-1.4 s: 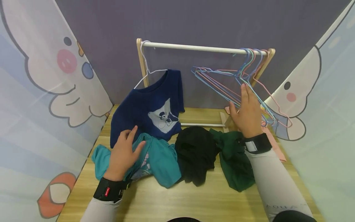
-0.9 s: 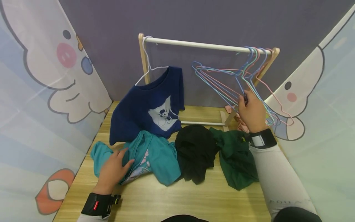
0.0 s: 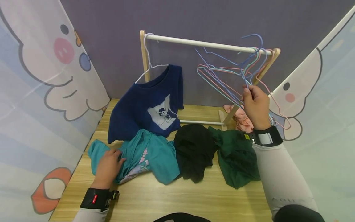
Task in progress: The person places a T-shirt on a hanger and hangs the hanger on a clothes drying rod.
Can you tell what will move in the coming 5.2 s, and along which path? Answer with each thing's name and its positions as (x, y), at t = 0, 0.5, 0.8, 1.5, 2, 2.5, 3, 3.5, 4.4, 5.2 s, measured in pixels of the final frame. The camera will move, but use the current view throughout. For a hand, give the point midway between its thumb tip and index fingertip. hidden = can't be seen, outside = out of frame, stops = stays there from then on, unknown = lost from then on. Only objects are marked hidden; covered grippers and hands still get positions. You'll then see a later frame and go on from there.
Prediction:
teal T-shirt: (140, 157) (139, 154) (143, 155) (167, 156) (190, 152) (179, 148) (179, 142) (184, 147) (192, 149) (206, 154)
blue wire hanger: (234, 75) (215, 100) (203, 127) (197, 137) (199, 138) (203, 138) (211, 135) (202, 140) (198, 142) (199, 143)
left hand: (119, 158) (106, 149) (102, 147) (108, 159) (108, 142) (126, 112) (147, 106) (150, 112) (152, 123) (159, 134)
right hand: (247, 87) (236, 118) (224, 139) (218, 151) (219, 152) (225, 152) (239, 150) (230, 154) (223, 152) (220, 152)

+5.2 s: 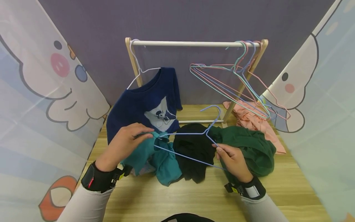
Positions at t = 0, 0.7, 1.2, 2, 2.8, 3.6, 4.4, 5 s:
teal T-shirt: (154, 157) (156, 159) (158, 161) (151, 150) (151, 147) (153, 147) (167, 140) (171, 139)
blue wire hanger: (194, 143) (182, 142) (177, 145) (167, 124) (160, 117) (155, 116) (152, 114) (153, 114)
left hand: (150, 136) (164, 137) (171, 142) (155, 119) (149, 110) (143, 110) (140, 112) (142, 116)
right hand: (216, 150) (200, 147) (191, 150) (207, 137) (176, 141) (188, 137) (217, 118) (231, 111)

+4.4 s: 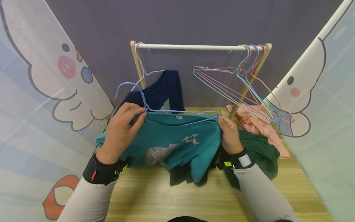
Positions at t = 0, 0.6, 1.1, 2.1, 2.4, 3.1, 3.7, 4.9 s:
teal T-shirt: (169, 142) (174, 140) (173, 143) (170, 148) (169, 149) (175, 143) (179, 144) (180, 143)
blue wire hanger: (155, 115) (156, 116) (162, 118) (171, 124) (174, 124) (186, 116) (197, 116) (181, 116)
left hand: (143, 113) (146, 117) (154, 120) (165, 127) (163, 128) (148, 126) (142, 127) (146, 127)
right hand: (219, 120) (234, 113) (219, 117) (193, 131) (194, 130) (211, 119) (221, 121) (228, 124)

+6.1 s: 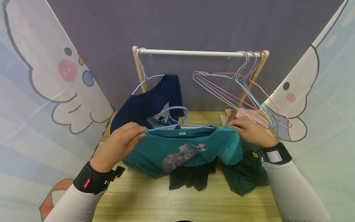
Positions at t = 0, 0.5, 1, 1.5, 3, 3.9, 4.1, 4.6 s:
teal T-shirt: (180, 149) (179, 148) (179, 157) (171, 159) (181, 132) (157, 122) stops
blue wire hanger: (180, 126) (180, 122) (182, 132) (181, 136) (196, 90) (156, 79) (154, 80) (153, 83)
navy printed T-shirt on a pale hanger: (149, 107) (149, 107) (149, 107) (149, 107) (143, 118) (137, 124) stops
left hand: (143, 137) (144, 134) (150, 139) (150, 134) (123, 104) (125, 104) stops
right hand: (230, 127) (223, 130) (217, 144) (214, 159) (201, 120) (150, 97) (147, 101) (144, 106)

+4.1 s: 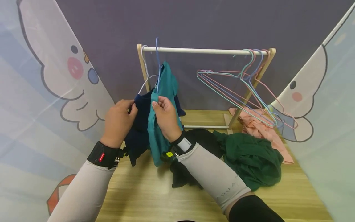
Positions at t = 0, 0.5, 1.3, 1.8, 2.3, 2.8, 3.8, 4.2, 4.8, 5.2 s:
blue wire hanger: (159, 78) (158, 81) (158, 81) (146, 81) stops
mint green wire hanger: (238, 92) (238, 92) (238, 92) (238, 92) (238, 92) (237, 92) (238, 93) (238, 93) (230, 98) (223, 126)
navy printed T-shirt on a pale hanger: (140, 122) (140, 120) (181, 112) stops
left hand: (130, 103) (131, 102) (143, 106) (126, 103) (126, 104) (127, 105) stops
right hand: (151, 99) (148, 104) (204, 111) (224, 130) (255, 115) (268, 104) (262, 106) (262, 104) (260, 116) (246, 145)

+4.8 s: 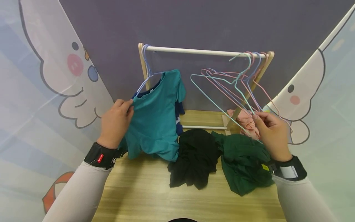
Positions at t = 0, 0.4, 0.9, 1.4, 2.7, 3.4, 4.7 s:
teal T-shirt: (155, 120) (155, 120) (160, 113) stops
mint green wire hanger: (229, 99) (221, 126) (220, 135) (219, 135) (215, 137) (214, 137) (211, 137)
black T-shirt: (194, 157) (194, 157) (194, 157) (194, 157) (197, 156) (195, 155) (174, 148)
left hand: (128, 104) (129, 105) (144, 118) (179, 162) (191, 156) (183, 139) (153, 121)
right hand: (257, 116) (243, 145) (237, 153) (235, 154) (229, 157) (227, 157) (242, 158)

